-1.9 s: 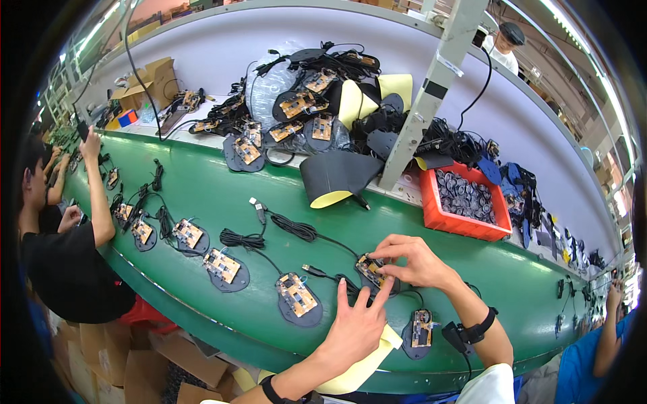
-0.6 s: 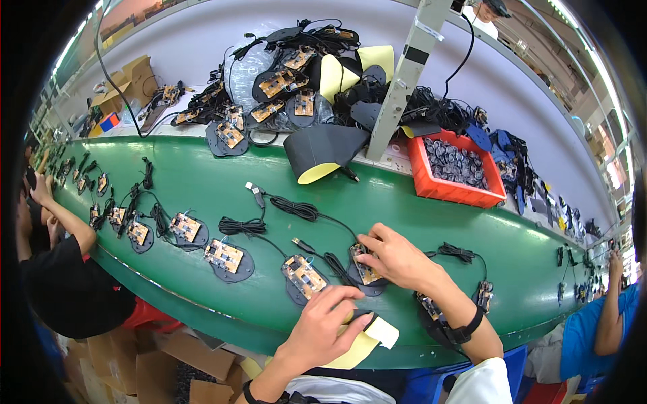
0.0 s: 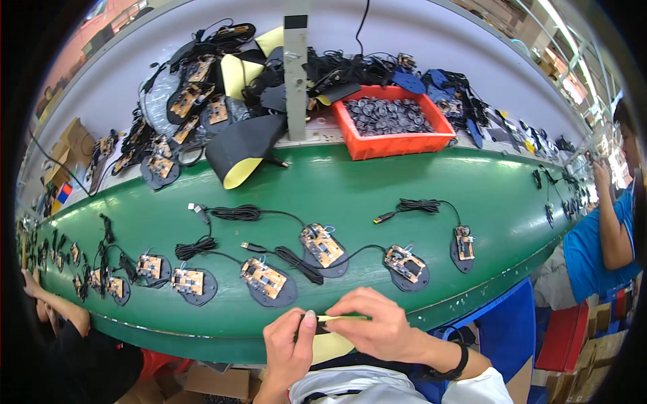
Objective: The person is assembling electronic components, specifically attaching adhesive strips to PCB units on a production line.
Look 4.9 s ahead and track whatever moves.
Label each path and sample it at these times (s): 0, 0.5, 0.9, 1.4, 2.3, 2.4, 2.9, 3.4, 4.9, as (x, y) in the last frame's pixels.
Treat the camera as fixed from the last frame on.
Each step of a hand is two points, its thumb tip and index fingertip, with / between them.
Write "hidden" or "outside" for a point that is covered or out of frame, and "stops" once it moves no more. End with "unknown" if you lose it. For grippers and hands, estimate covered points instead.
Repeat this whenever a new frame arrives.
wired mouse base with circuit board: (323, 249) (327, 249) (336, 247) (335, 248) (344, 247) (347, 247) (367, 235) hidden (488, 258)
wired mouse base with circuit board: (406, 268) (406, 268) (406, 268) (406, 268) (406, 268) (406, 268) (424, 259) (440, 251) (491, 228)
wired mouse base with circuit board: (463, 247) (463, 247) (463, 247) (463, 247) (463, 247) (463, 247) (463, 247) hidden (516, 237)
wired mouse base with circuit board: (267, 282) (267, 282) (267, 282) (267, 282) (267, 282) (267, 282) (300, 275) (295, 278) (321, 271)
yellow adhesive backing strip: (332, 339) (359, 335) (357, 334) (364, 329) (367, 330) (362, 334) (351, 341) (339, 343) (366, 342)
small black adhesive patch: (321, 325) (353, 263) (338, 251) (338, 251) (349, 251) (352, 251) hidden hidden hidden
left hand: (312, 316)/(309, 326) (355, 304)/(340, 303) (352, 299)/(336, 299) (361, 292)/(344, 292) (364, 293)/(348, 292) (362, 300)/(346, 300) (342, 314)/(326, 316) (323, 318)/(311, 320) (348, 313)/(334, 317)
right hand: (337, 333)/(333, 321) (364, 260)/(362, 253) (343, 247)/(337, 241) (348, 251)/(343, 246) (362, 250)/(351, 229) (356, 237)/(350, 212) (334, 197)/(332, 194) (429, 181)/(420, 174) (477, 208)/(479, 192)

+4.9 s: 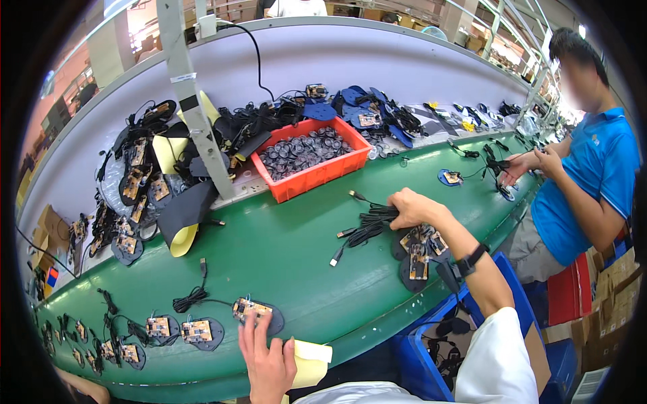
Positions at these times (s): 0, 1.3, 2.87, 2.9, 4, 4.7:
wired mouse base with circuit board: (257, 315) (308, 312) (292, 318) (291, 319) (297, 314) (302, 309)
yellow adhesive backing strip: (309, 364) (313, 361) hidden hidden (324, 366) (331, 362)
mouse scroll wheel: hidden hidden (394, 151) (394, 151) (302, 145) (303, 292)
left hand: (287, 344)/(278, 348) (289, 348)/(284, 348) (309, 350)/(301, 347) (308, 350)/(300, 347) (316, 357)/(300, 361) (325, 346)/(308, 347)
right hand: (394, 225)/(395, 209) (474, 300)/(480, 295) (389, 153)/(392, 147) (389, 153)/(392, 147) (300, 140)/(295, 139) (311, 299)/(301, 288)

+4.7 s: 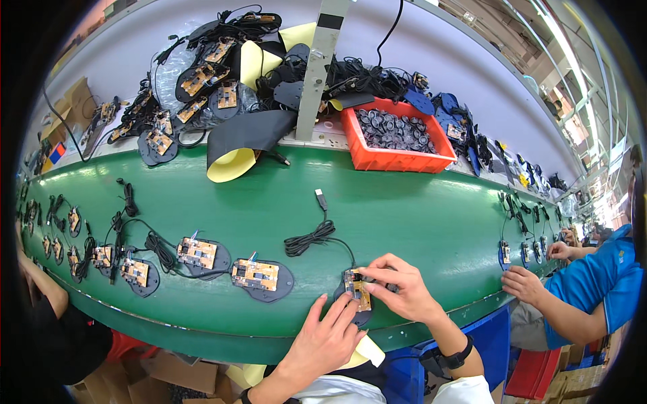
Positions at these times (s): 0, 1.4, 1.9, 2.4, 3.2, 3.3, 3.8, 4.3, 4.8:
wired mouse base with circuit board: (356, 293) (366, 292) (386, 292) stops
yellow adhesive backing strip: (363, 352) (370, 352) (373, 351) (361, 353) (355, 365) (355, 367) hidden hidden hidden
small black adhesive patch: hidden hidden hidden hidden hidden hidden (456, 321) (457, 294) (436, 283)
mouse scroll wheel: (364, 277) hidden (409, 275) hidden hidden hidden hidden hidden hidden
left hand: (361, 336)/(345, 332) (368, 333)/(353, 329) (360, 332)/(356, 329) (339, 342)/(334, 343) (352, 350)/(339, 349) (349, 351)/(335, 349) (311, 370)/(300, 364) (200, 323)/(205, 353) (270, 275)/(276, 283)
right hand: (369, 287)/(364, 273) (373, 286)/(362, 270) (394, 279)/(388, 266) (354, 356)/(351, 345) (364, 348)/(368, 339) (367, 347)/(372, 341) (460, 327)/(460, 324) (445, 317)/(453, 301) (417, 299)/(434, 289)

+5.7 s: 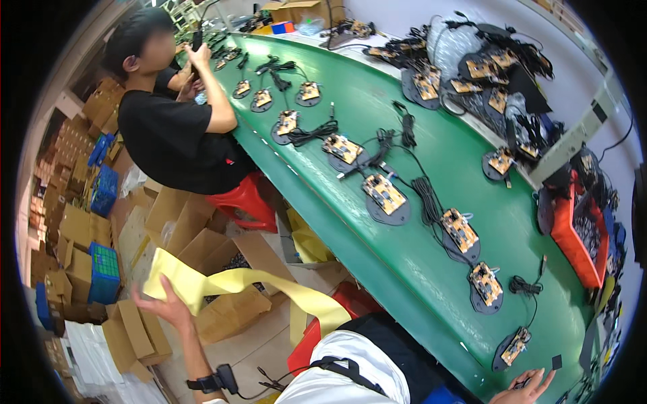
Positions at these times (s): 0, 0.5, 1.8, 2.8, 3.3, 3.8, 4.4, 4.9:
wired mouse base with circuit board: (513, 348) (513, 348) (517, 338) (521, 348) (529, 349) (525, 343) (524, 330) (511, 313)
wired mouse base with circuit board: (486, 288) (486, 288) (486, 288) (486, 288) (486, 288) (486, 288) (483, 294) (403, 241)
wired mouse base with circuit board: (460, 235) (460, 235) (460, 235) (460, 235) (460, 235) (460, 235) (460, 235) (498, 242)
yellow adhesive backing strip: (217, 283) (360, 303) hidden (223, 212) (279, 233) (443, 283) stops
small black adhesive patch: (557, 362) (540, 361) (512, 337) (537, 357) (528, 359) (542, 342) (544, 320) (533, 294)
mouse scroll wheel: hidden hidden hidden hidden hidden (515, 368) (519, 345) (512, 326)
left hand: (154, 277)/(133, 282) (323, 298)/(319, 297) (241, 169)/(251, 167) (183, 204)/(179, 191) (294, 235)/(301, 235) (312, 329)/(306, 325) (477, 333)/(484, 310) (436, 281)/(472, 250)
right hand: (541, 369)/(552, 367) (521, 370)/(534, 370) (493, 354)/(510, 348) (516, 360)/(529, 358) (508, 365)/(523, 365) (519, 358)/(539, 351) (513, 332)/(542, 327) (496, 315)/(531, 303)

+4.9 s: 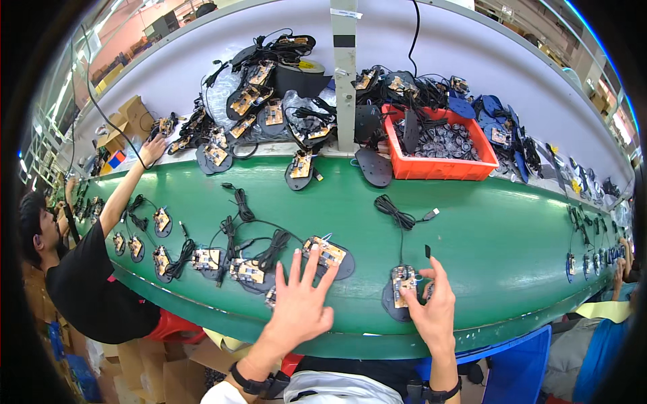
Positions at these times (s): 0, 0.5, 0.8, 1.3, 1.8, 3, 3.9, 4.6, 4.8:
wired mouse base with circuit board: (401, 292) (396, 291) (403, 289) (408, 288) (408, 287) (416, 287) (398, 284) (399, 289) (401, 290)
wired mouse base with circuit board: (276, 297) (278, 269) (296, 281) (288, 271) stops
wired mouse base with circuit board: (329, 258) (358, 266) (358, 266) (358, 266) (358, 266) (358, 266) (330, 263) (336, 265) (336, 265)
wired mouse base with circuit board: (252, 274) (252, 274) (252, 274) (269, 246) (269, 255) (244, 251) (252, 256) stops
small black adhesive patch: (428, 250) (423, 252) (434, 248) (436, 252) (435, 256) (448, 257) (427, 257) (406, 297) (406, 300)
mouse scroll wheel: (429, 290) (426, 291) (437, 287) (436, 291) (434, 293) (445, 294) (431, 294) (437, 299) (439, 298)
left hand: (323, 308)/(334, 266) (325, 297)/(333, 279) (306, 313)/(320, 298) (274, 270)/(267, 246) (292, 268)/(271, 240) (264, 287)/(267, 270) (356, 315)/(345, 292) (386, 335)/(389, 327) (387, 336)/(390, 329)
right hand: (404, 292)/(433, 258) (404, 292)/(431, 259) (416, 289)/(440, 255) (420, 286)/(443, 258) (421, 287)/(441, 262) (430, 288)/(451, 263) (412, 286)/(433, 261) (419, 295)/(419, 291) (417, 296)/(418, 293)

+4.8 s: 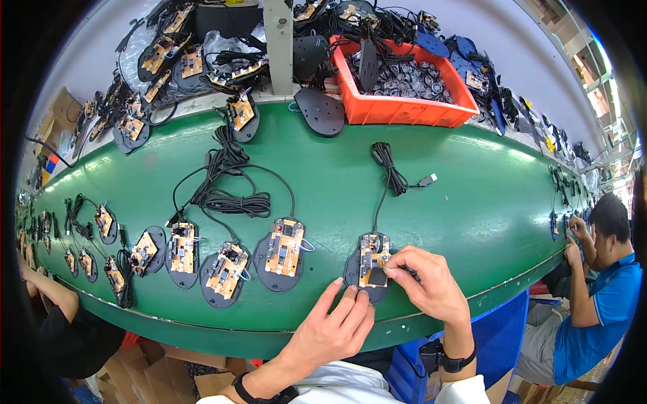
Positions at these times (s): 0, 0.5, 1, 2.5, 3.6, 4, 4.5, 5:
wired mouse base with circuit board: (370, 265) (374, 262) (374, 262) (396, 269) stops
mouse scroll wheel: (416, 270) (422, 267) (428, 263) (428, 274) hidden hidden hidden hidden
left hand: (360, 317)/(362, 309) (366, 314)/(367, 303) (372, 313)/(371, 301) (295, 301)/(283, 270) (154, 174)/(148, 141) unknown
right hand: (390, 270)/(390, 266) (394, 269)/(393, 264) (395, 263)/(417, 231) (431, 242)/(419, 233) (321, 99)/(326, 85) (585, 166)/(581, 147) (469, 99)/(456, 73) (297, 119)/(288, 99)

